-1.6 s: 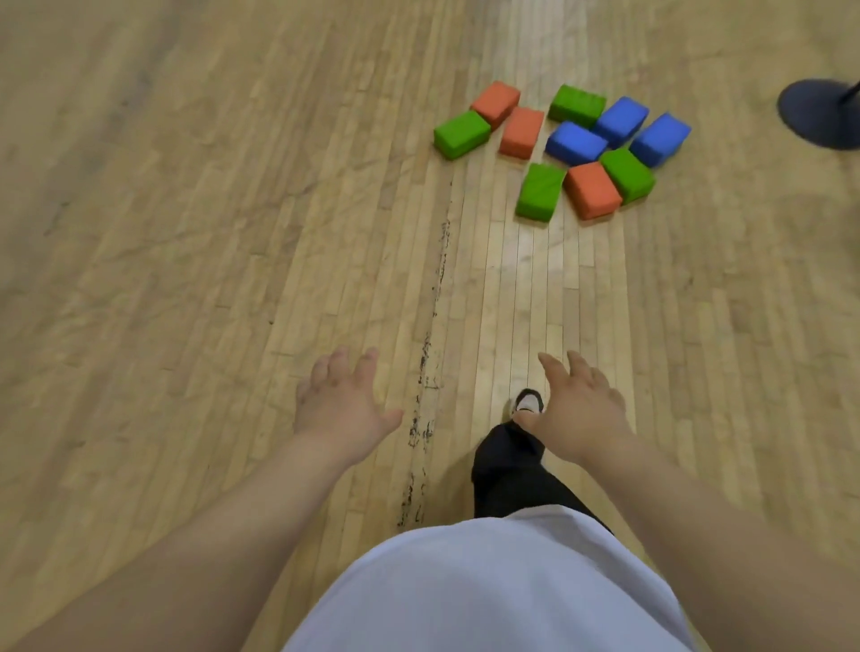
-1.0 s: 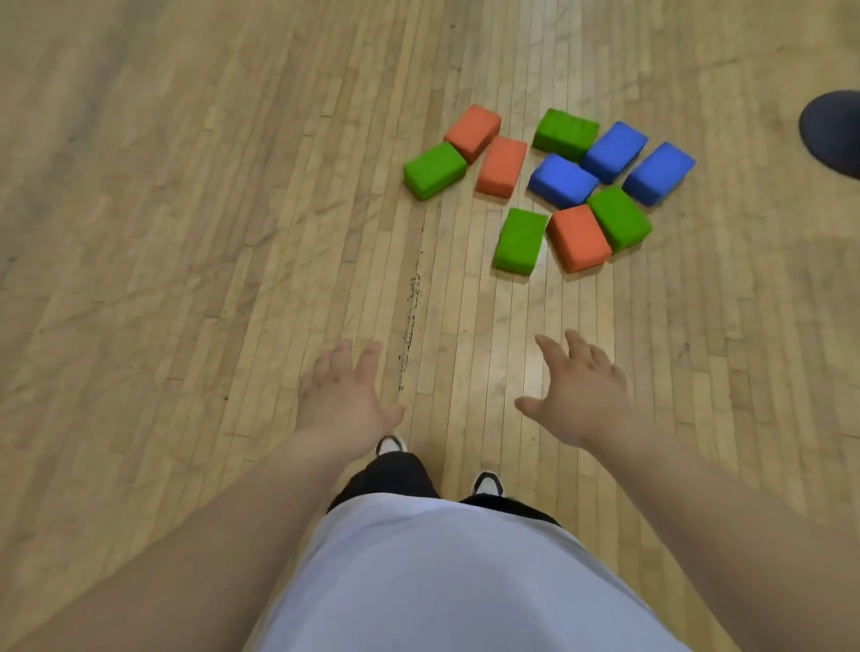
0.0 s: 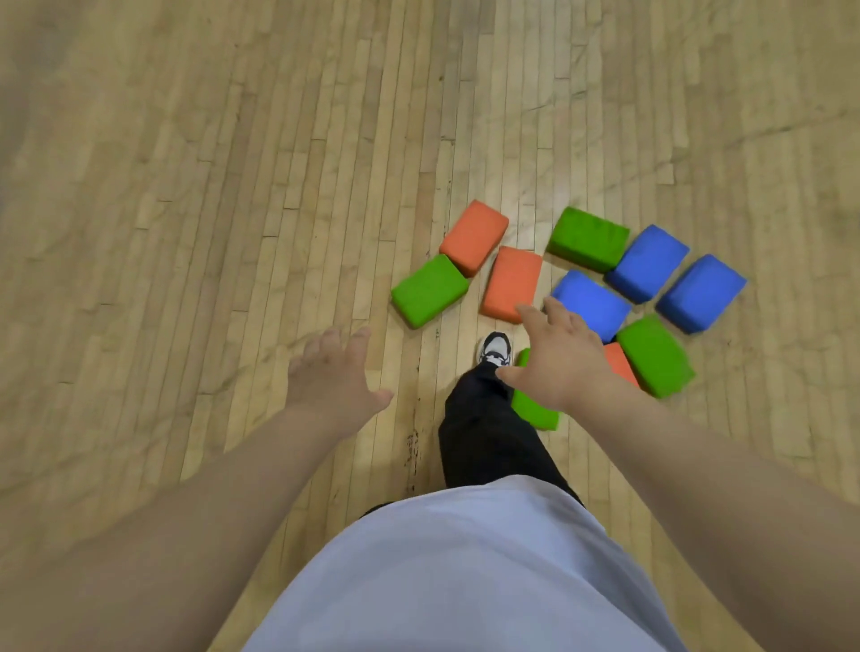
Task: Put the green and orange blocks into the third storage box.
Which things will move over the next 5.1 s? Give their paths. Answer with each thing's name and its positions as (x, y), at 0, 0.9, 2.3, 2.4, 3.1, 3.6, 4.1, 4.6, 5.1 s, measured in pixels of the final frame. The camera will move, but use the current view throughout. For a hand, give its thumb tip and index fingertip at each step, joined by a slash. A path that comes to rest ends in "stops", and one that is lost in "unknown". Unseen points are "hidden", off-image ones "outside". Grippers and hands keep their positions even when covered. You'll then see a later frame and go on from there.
green foam block: (429, 290) (429, 290) (473, 245) (475, 242) (557, 538) outside outside hidden hidden
orange foam block: (474, 237) (474, 237) (558, 278) (557, 296) outside outside outside hidden hidden
left hand: (395, 384)/(361, 322) (433, 283)/(418, 255) (471, 248)/(478, 208) (469, 245)/(488, 203) (543, 534)/(652, 567) outside unknown
right hand: (497, 369)/(521, 302) (467, 256)/(443, 228) (540, 248)/(561, 219) (541, 261)/(571, 232) outside outside unknown

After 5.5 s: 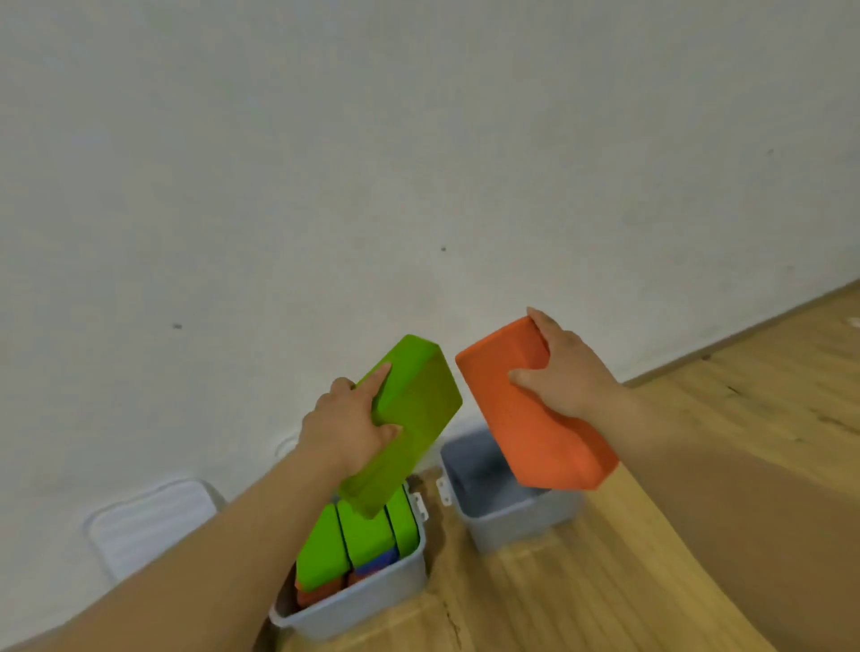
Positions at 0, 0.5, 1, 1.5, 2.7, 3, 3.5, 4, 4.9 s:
green foam block: (403, 419) (454, 308) (489, 350) (500, 435) (524, 472) (524, 472) (524, 472) hidden hidden
orange foam block: (532, 407) (547, 307) (554, 350) (550, 433) (548, 451) (548, 451) (548, 451) hidden hidden
left hand: (400, 424)/(383, 358) (454, 312)/(441, 270) (485, 359)/(461, 337) (500, 440)/(478, 428) (497, 457)/(472, 447) (473, 444)/(439, 442) (540, 551)/(496, 598) outside unknown
right hand: (510, 374)/(532, 306) (535, 292)/(541, 248) (551, 342)/(552, 315) (536, 421)/(542, 404) (512, 441)/(501, 426) (483, 425)/(460, 414) (511, 487)/(456, 500) outside unknown

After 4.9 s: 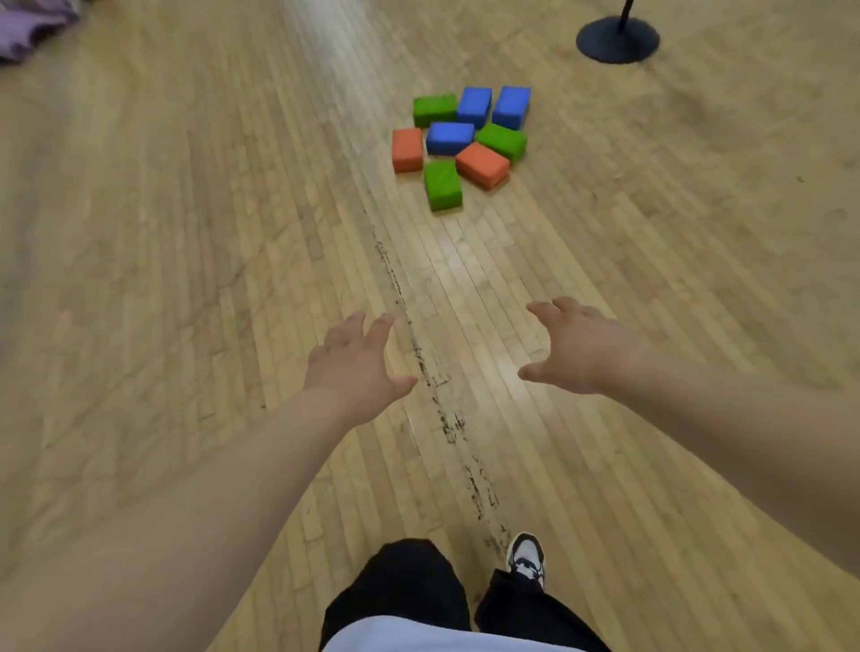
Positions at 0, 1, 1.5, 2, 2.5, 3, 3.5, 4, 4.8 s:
green foam block: (442, 184) (442, 184) (442, 184) (442, 184) (442, 184) (444, 177) (443, 157) (469, 94) (546, 114)
orange foam block: (482, 165) (482, 165) (482, 165) (482, 165) (482, 165) (485, 163) (493, 159) (524, 102) (521, 187)
left hand: (416, 372)/(383, 309) (403, 99)/(384, 73) (411, 51)/(394, 35) (419, 92)/(410, 80) (441, 167)/(438, 154) (444, 166)/(443, 158) (445, 148)/(444, 137) (473, 86)/(481, 73) (547, 102)/(596, 105)
right hand: (515, 372)/(529, 298) (458, 82)/(470, 52) (456, 36)/(461, 21) (452, 78)/(449, 64) (471, 153)/(453, 145) (474, 157)/(457, 147) (480, 148)/(470, 141) (516, 83)/(519, 72) (531, 138)/(590, 166)

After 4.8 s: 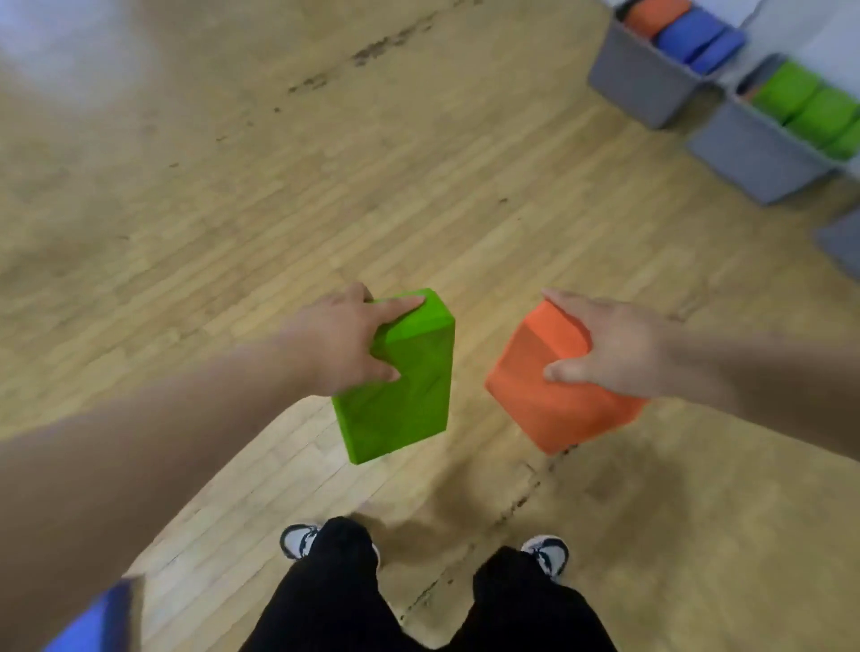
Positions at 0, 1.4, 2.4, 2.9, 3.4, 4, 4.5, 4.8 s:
green foam block: (395, 376) outside outside outside outside outside stops
orange foam block: (562, 380) outside outside outside stops
left hand: (405, 372)/(424, 290) outside outside outside outside outside outside outside
right hand: (538, 372)/(544, 284) outside outside outside outside outside outside outside

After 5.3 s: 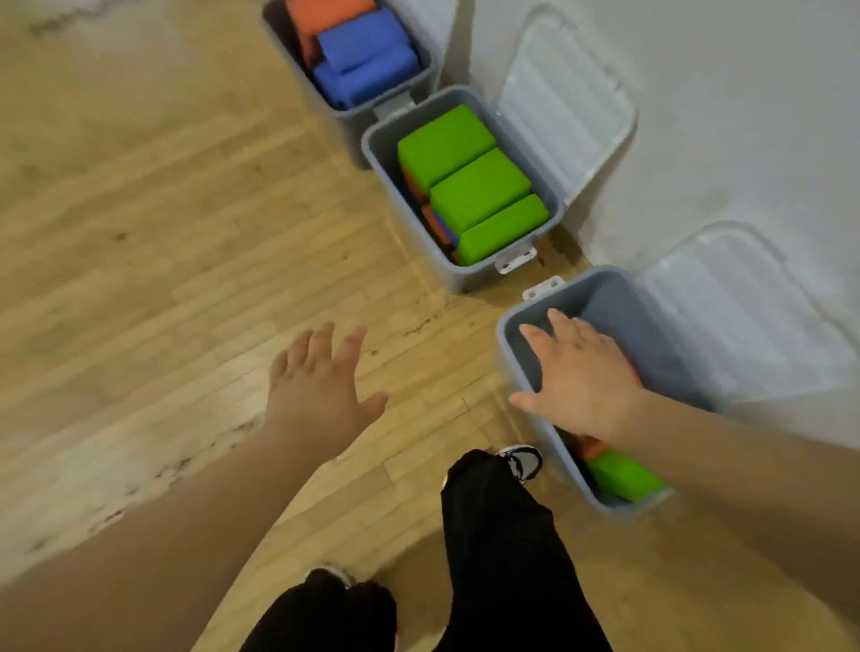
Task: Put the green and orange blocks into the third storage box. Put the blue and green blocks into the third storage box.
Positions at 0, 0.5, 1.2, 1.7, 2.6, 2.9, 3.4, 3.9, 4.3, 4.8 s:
left hand: (390, 385)/(357, 315) outside outside outside unknown
right hand: (502, 393)/(523, 317) outside outside outside outside unknown

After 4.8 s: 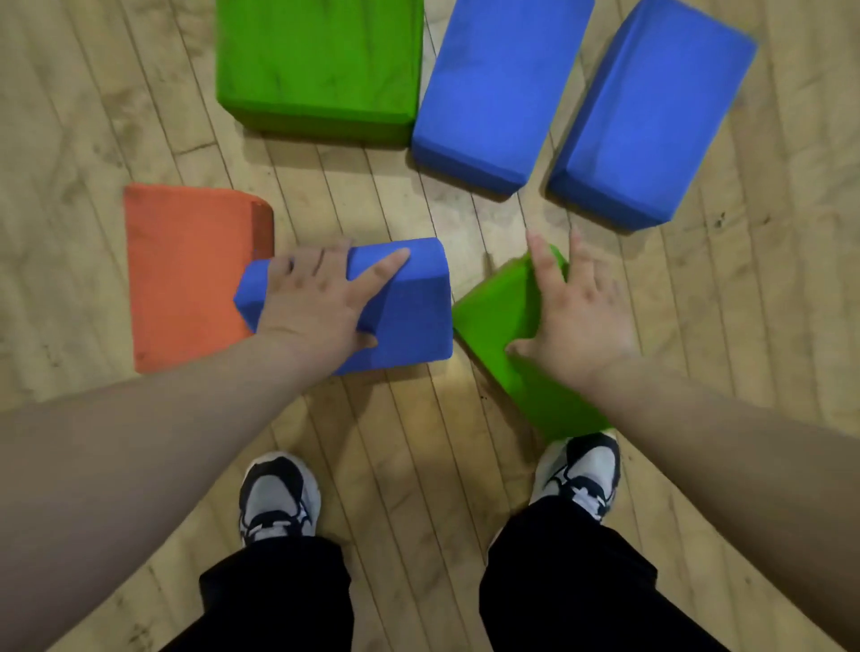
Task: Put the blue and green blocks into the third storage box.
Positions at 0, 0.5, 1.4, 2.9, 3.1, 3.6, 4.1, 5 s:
blue foam block: (356, 304) (359, 400) hidden hidden hidden hidden hidden outside
green foam block: (531, 343) (562, 462) hidden hidden hidden hidden hidden outside
left hand: (380, 338)/(400, 243) (398, 405)/(398, 318) unknown
right hand: (504, 345)/(535, 223) (540, 417)/(577, 323) unknown

